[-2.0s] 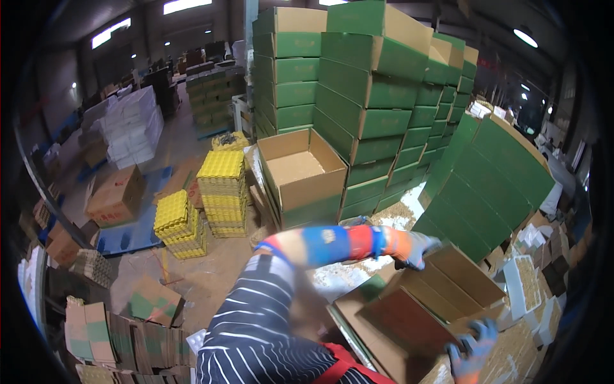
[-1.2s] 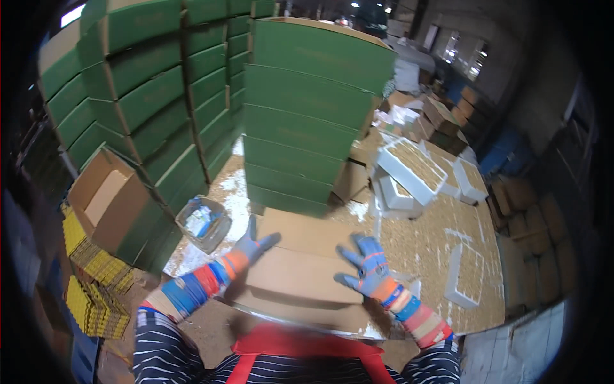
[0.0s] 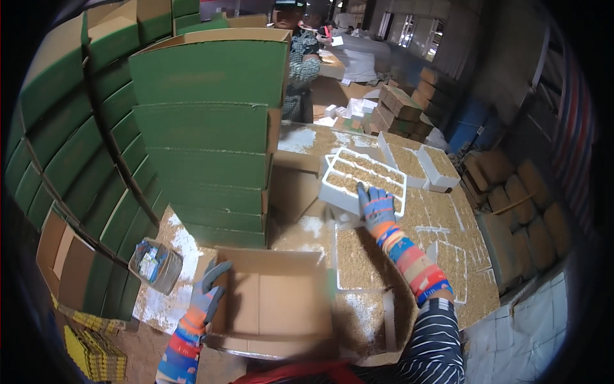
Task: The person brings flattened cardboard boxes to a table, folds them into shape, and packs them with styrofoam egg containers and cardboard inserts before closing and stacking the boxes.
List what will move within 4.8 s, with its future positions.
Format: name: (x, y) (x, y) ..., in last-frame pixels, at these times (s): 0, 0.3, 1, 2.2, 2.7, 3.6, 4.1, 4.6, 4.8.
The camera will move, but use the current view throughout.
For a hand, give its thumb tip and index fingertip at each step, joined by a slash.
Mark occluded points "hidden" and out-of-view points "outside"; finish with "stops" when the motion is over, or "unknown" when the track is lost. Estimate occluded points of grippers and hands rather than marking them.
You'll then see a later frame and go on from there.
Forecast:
green cardboard box: (271, 300) (270, 307) (265, 320) (278, 298) (278, 298) (270, 298) (296, 287) (386, 15) (210, 22)
styrofoam egg container: (363, 184) (339, 223) (257, 305) (287, 294) (287, 294) hidden hidden hidden hidden
cardboard insert sheet: (296, 187) (296, 187) hidden (290, 189) (309, 189) (274, 295) (303, 293) hidden hidden
small printed leaflet: hidden hidden hidden (150, 238) (262, 301) hidden hidden hidden hidden
left hand: (220, 292)/(227, 267) (229, 283)/(218, 255) (233, 278)/(234, 265) (141, 232)/(138, 231) (266, 300)/(257, 272) (199, 260)/(204, 245) (257, 295)/(247, 265) (151, 90)/(151, 79) (152, 101)/(156, 91)
right hand: (364, 211)/(362, 188) (367, 269)/(374, 227) (300, 329)/(285, 306) (289, 218)/(301, 200) (318, 211)/(318, 203) (335, 294)/(331, 283) (336, 292)/(333, 279) (388, 88)/(382, 73) (322, 50)/(320, 42)

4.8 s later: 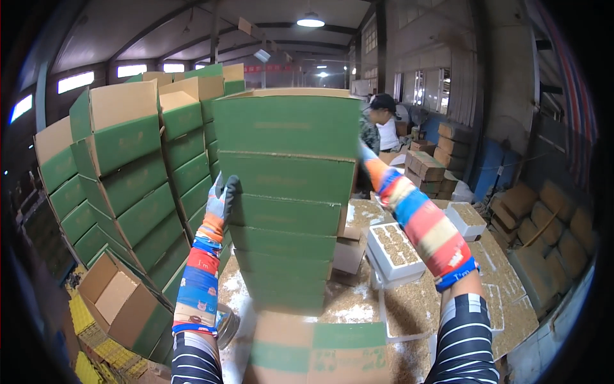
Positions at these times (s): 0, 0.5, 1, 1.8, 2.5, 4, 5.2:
green cardboard box: (317, 350) (313, 353) (285, 381) (302, 361) (323, 346) outside (324, 350)
styrofoam egg container: (395, 250) (395, 250) (395, 250) (395, 250) (395, 250) (322, 344) (333, 346)
left hand: (231, 180)/(230, 170) outside/(304, 372) (296, 339)/(306, 330) (312, 348)/(278, 310) (263, 362)/(261, 346) (275, 321)/(276, 318) (208, 313)/(204, 308)
right hand: (365, 142)/(361, 133) (325, 383)/(320, 367) (354, 337)/(345, 316) (361, 339)/(357, 322) (364, 368)/(373, 334) (373, 379)/(348, 356) (327, 367)/(316, 340)

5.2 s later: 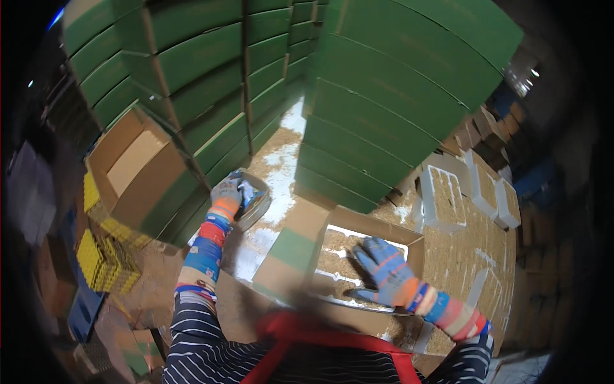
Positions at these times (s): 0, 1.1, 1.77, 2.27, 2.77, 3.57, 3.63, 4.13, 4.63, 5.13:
green cardboard box: (460, 27) (460, 27) (460, 27) (460, 27) (460, 27) (424, 15) (431, 20) outside (478, 4) (478, 4)
green cardboard box: (365, 269) (365, 269) (365, 269) (363, 268) (436, 241) outside outside outside hidden hidden
green cardboard box: hidden hidden hidden hidden hidden (345, 244) (345, 244) (345, 244) (345, 244) (339, 272)
styrofoam egg container: (360, 267) (335, 277) (335, 277) hidden hidden hidden hidden hidden hidden hidden
cardboard insert sheet: hidden (392, 176) (391, 222) (353, 267) (426, 250) hidden hidden hidden hidden hidden
stack of green boxes: (384, 110) (384, 110) (384, 110) (384, 110) (384, 110) (367, 118) (372, 119) (329, 97) (299, 76) (299, 76)
small printed leaflet: (245, 192) (227, 186) (345, 248) hidden hidden hidden hidden hidden hidden hidden
left hand: (238, 189)/(234, 183) (224, 172)/(216, 157) (347, 251)/(356, 241) (303, 258)/(303, 239) (389, 224)/(387, 207) outside outside outside (315, 247)/(332, 215) (297, 315)/(317, 296)
right hand: (354, 292)/(355, 257) (387, 204)/(390, 199) (403, 284)/(400, 273) (413, 275)/(411, 260) (451, 271)/(447, 260) (480, 78)/(480, 70) (443, 130)/(454, 108) (326, 185)/(336, 177) (394, 255)/(400, 272) outside

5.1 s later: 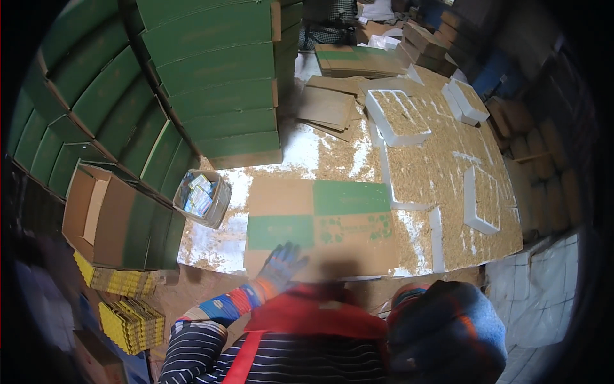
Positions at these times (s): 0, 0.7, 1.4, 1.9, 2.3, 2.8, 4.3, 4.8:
green cardboard box: (319, 226) (320, 185) (328, 200) (322, 206) (321, 216) (305, 218) (323, 219) (323, 219)
styrofoam egg container: (482, 200) (482, 200) (482, 200) (482, 200) (482, 200) (473, 198) (316, 224) (326, 217)
left hand: (298, 283)/(308, 257) (261, 174)/(271, 169) (299, 202)/(273, 153) (267, 196)/(269, 181) (251, 202)/(243, 173) (239, 207)/(242, 170) (254, 188)/(244, 182) (197, 211)/(198, 206)
right hand: outside (321, 195)/(323, 156) (350, 207)/(351, 182) (373, 201)/(370, 193) (376, 253)/(381, 217) (482, 201)/(484, 204) (354, 210)/(357, 198) (335, 133)/(337, 123)

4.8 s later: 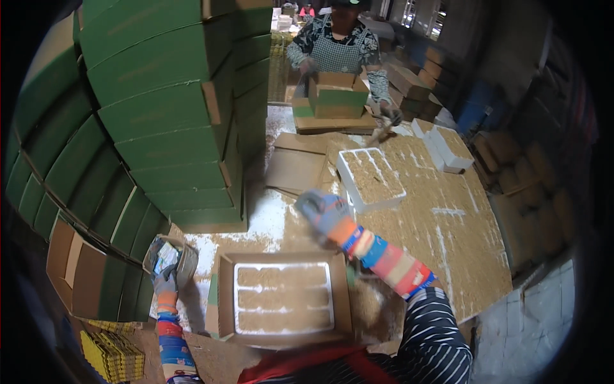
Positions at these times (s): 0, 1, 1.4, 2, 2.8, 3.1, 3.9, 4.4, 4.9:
green cardboard box: (284, 298) (284, 298) (284, 298) (285, 295) (390, 275) (427, 294) (385, 275) (290, 206) (284, 205)
green cardboard box: (358, 287) (358, 287) (358, 287) (358, 287) (358, 287) (358, 287) (358, 287) (278, 295) (291, 308)
cardboard insert sheet: (295, 170) (269, 250) (291, 300) (288, 295) (390, 279) (424, 295) (373, 284) (279, 207) (276, 205)
pile of cardboard sheets: (296, 173) (296, 173) (296, 173) (296, 173) (288, 182) (317, 182) (401, 164) (423, 196) (423, 196)
left hand: (170, 272)/(172, 267) (140, 281)/(137, 249) (288, 335)/(294, 311) (259, 308)/(248, 284) (280, 188)/(261, 186) (297, 184)/(290, 190) (334, 133)/(329, 122) (269, 353)/(265, 320) (255, 343)/(267, 316)
right hand: (297, 213)/(304, 198) (343, 250)/(317, 244) (335, 288)/(324, 284) (318, 298)/(317, 280) (427, 297)/(416, 290) (447, 320)/(439, 313) (421, 292)/(414, 282) (325, 211)/(324, 201) (323, 324)/(325, 314)

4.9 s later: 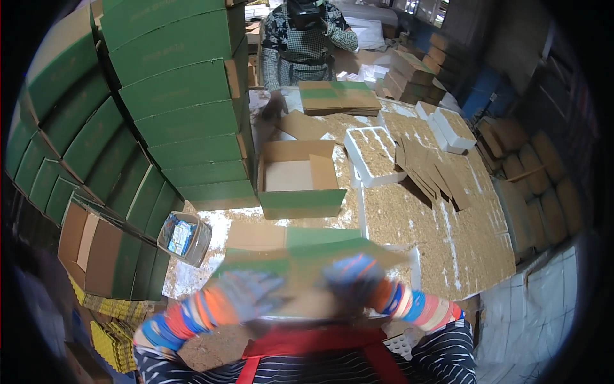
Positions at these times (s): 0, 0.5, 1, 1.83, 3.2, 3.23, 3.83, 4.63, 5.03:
green cardboard box: (302, 269) (296, 254) (284, 258) (291, 257) (292, 262) (295, 262) (305, 257) (296, 262) (296, 262)
styrofoam egg container: (374, 155) (374, 155) (374, 155) (374, 155) (345, 165) (341, 171) (297, 251) (299, 261) (299, 261)
cardboard insert sheet: hidden hidden hidden hidden hidden hidden hidden (424, 178) (416, 169)
left hand: (268, 307)/(280, 278) (247, 237)/(250, 207) (235, 250)/(212, 210) (239, 289)/(236, 271) (244, 240)/(236, 217) (244, 239)/(237, 218) (243, 234)/(242, 229) (160, 236)/(153, 233) (164, 235)/(155, 231)
right hand: (333, 287)/(334, 278) (323, 294)/(324, 282) (317, 271)/(314, 244) (335, 293)/(349, 253) (359, 206)/(363, 162) (356, 222)/(358, 174) (301, 291)/(282, 280) (409, 171)/(419, 169) (413, 189)/(418, 190)

